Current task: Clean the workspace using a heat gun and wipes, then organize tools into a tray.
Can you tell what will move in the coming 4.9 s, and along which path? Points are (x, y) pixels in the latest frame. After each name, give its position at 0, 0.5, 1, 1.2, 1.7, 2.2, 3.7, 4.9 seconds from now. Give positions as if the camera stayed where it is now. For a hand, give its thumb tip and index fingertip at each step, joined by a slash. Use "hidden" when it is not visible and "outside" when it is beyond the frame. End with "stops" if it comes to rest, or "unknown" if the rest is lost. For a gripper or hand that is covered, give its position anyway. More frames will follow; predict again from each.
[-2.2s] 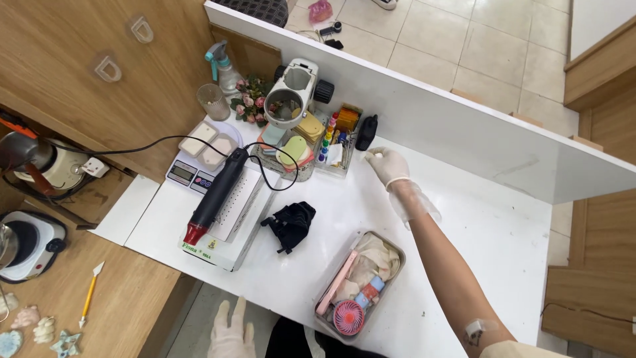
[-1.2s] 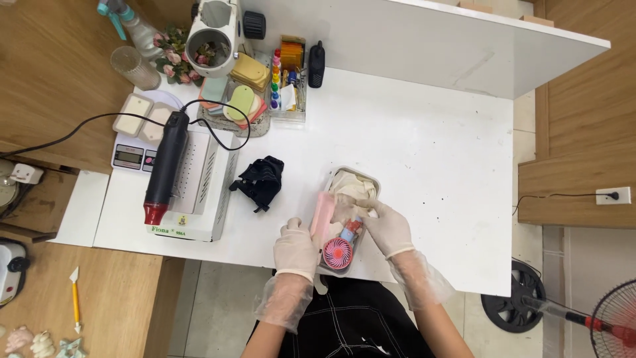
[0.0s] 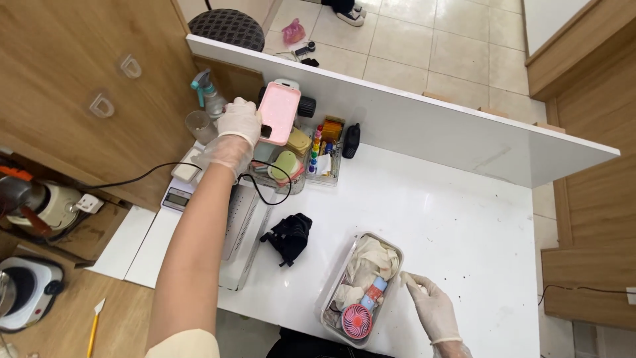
pink phone case: (278, 113) (277, 109) (279, 127) stops
bunch of white disposable gloves: (371, 262) (371, 262) (371, 262) (373, 259) (386, 254) (375, 269) (296, 295) (290, 297)
left hand: (260, 112)/(252, 113) (264, 112)/(248, 103) (309, 211)/(302, 200) (327, 284)/(321, 271) (381, 279)/(367, 230) (321, 246)/(367, 254) (293, 280)/(297, 285) (286, 269)/(299, 265)
right hand: (406, 278)/(406, 280) (421, 290)/(423, 291) (394, 271)/(395, 253) (393, 263)/(394, 255) (411, 272)/(402, 259) (378, 300)/(376, 291) (369, 299)/(370, 289) (395, 268)/(391, 250)

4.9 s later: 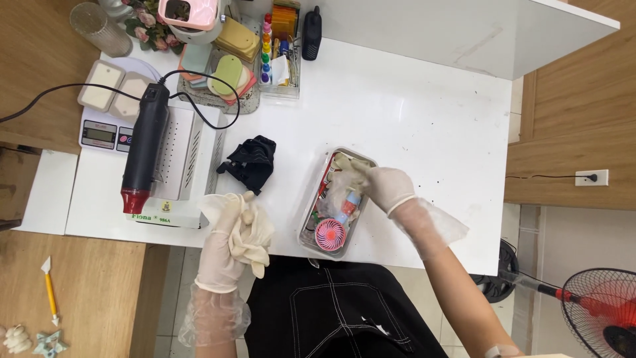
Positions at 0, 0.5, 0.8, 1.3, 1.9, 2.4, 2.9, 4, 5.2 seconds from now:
bunch of white disposable gloves: (244, 231) (260, 224) (327, 175) (302, 197) (286, 215) (281, 235) (325, 182) (330, 186) (294, 220)
left hand: (235, 202)/(252, 195) (259, 200)/(274, 197) (349, 178)/(340, 172) (280, 187)/(294, 186) (213, 207)/(236, 224) (249, 210)/(289, 213) (305, 172)/(317, 157) (344, 180)/(339, 162) (291, 211)/(304, 188)
right hand: (362, 182)/(357, 163) (365, 176)/(366, 175) (351, 180)/(348, 179) (352, 198)/(349, 199) (349, 192)/(344, 189) (390, 174)/(390, 175) (382, 221)/(380, 217) (360, 216)/(373, 174) (328, 169)/(324, 160)

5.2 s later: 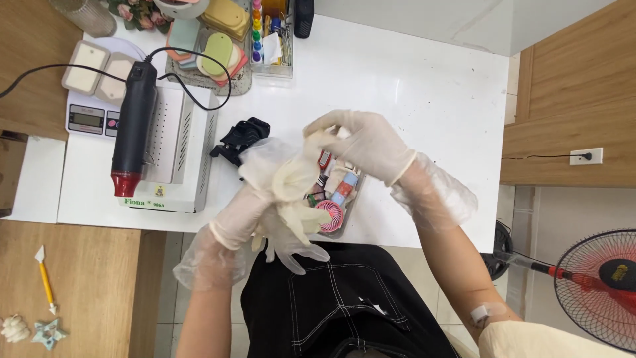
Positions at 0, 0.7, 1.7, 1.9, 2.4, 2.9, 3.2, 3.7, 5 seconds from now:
bunch of white disposable gloves: (288, 199) (249, 220) (315, 207) (304, 194) (333, 153) (352, 125) (317, 159) (380, 132) (248, 205)
left hand: (285, 189)/(298, 166) (234, 198)/(246, 207) (322, 226)/(328, 205) (305, 217)/(313, 203) (337, 174)/(333, 153) (353, 149)/(348, 119) (349, 172)/(350, 159) (383, 171)/(378, 152) (197, 169)/(215, 187)
right hand: (322, 145)/(317, 137) (351, 174)/(353, 165) (350, 181)/(343, 195) (345, 173)/(334, 176) (350, 148)/(352, 134) (365, 127)/(370, 118) (453, 61)/(454, 43) (409, 70)/(414, 65) (351, 258)/(333, 235)

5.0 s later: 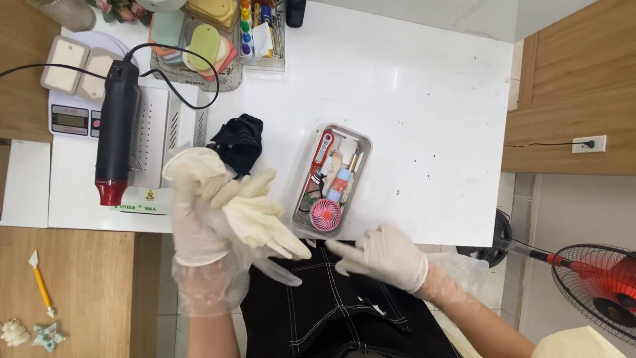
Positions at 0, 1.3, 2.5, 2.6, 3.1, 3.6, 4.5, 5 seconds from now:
bunch of white disposable gloves: (241, 209) (239, 263) (232, 251) (235, 248) (293, 206) (288, 180) (262, 130) (299, 192)
single white latex glove: (332, 171) (332, 171) (333, 193) (332, 183) (311, 207) (331, 192) (330, 191) (300, 201)
pink and blue mini fan: (330, 206) (292, 135) (278, 136) stops
left hand: (187, 173)/(207, 191) (187, 216)/(200, 236) (179, 209)/(201, 219) (189, 209)/(208, 218) (296, 177)/(306, 166) (312, 186)/(306, 163) (253, 108)/(306, 108) (319, 186)/(324, 162)
right hand: (348, 259)/(330, 237) (309, 126)/(296, 112) (352, 166)/(351, 165) (357, 164)/(359, 160) (326, 247)/(332, 231) (343, 198)/(352, 163) (379, 172)/(379, 173) (305, 151)/(305, 138)

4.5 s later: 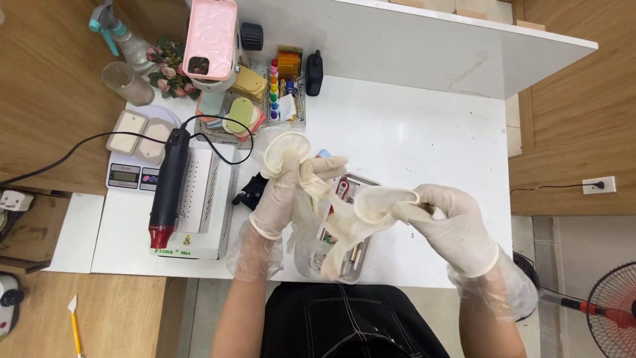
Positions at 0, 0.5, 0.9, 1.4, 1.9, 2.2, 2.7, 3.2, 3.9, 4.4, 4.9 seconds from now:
bunch of white disposable gloves: (296, 174) (324, 228) (278, 221) (223, 274) (234, 290) (237, 286) (250, 270) (230, 254) (211, 281) (221, 288) (208, 310)
single white latex glove: (358, 219) (331, 228) hidden hidden hidden hidden hidden hidden hidden hidden hidden
white charger with black cable: hidden hidden (351, 214) (351, 214) (339, 218) (339, 219) (390, 190) (426, 94) (451, 41) (350, 129) (309, 168)
left hand: (290, 157)/(331, 156) (343, 222)/(346, 202) (291, 217)/(293, 206) (219, 256)/(239, 261) (212, 263)/(238, 272) (216, 262)/(241, 272) (236, 246)/(254, 259) (228, 239)/(248, 249) (211, 265)/(233, 271) (211, 265)/(236, 275) (195, 292)/(221, 299)
right hand: (396, 209)/(396, 210) (330, 191)/(329, 182) (287, 275)/(291, 231) (259, 313)/(261, 302) (348, 215)/(339, 210) (342, 214)/(341, 211) (395, 197)/(393, 187) (435, 98)/(429, 114) (475, 42)/(431, 57) (356, 134)/(352, 124) (320, 168)/(314, 159)

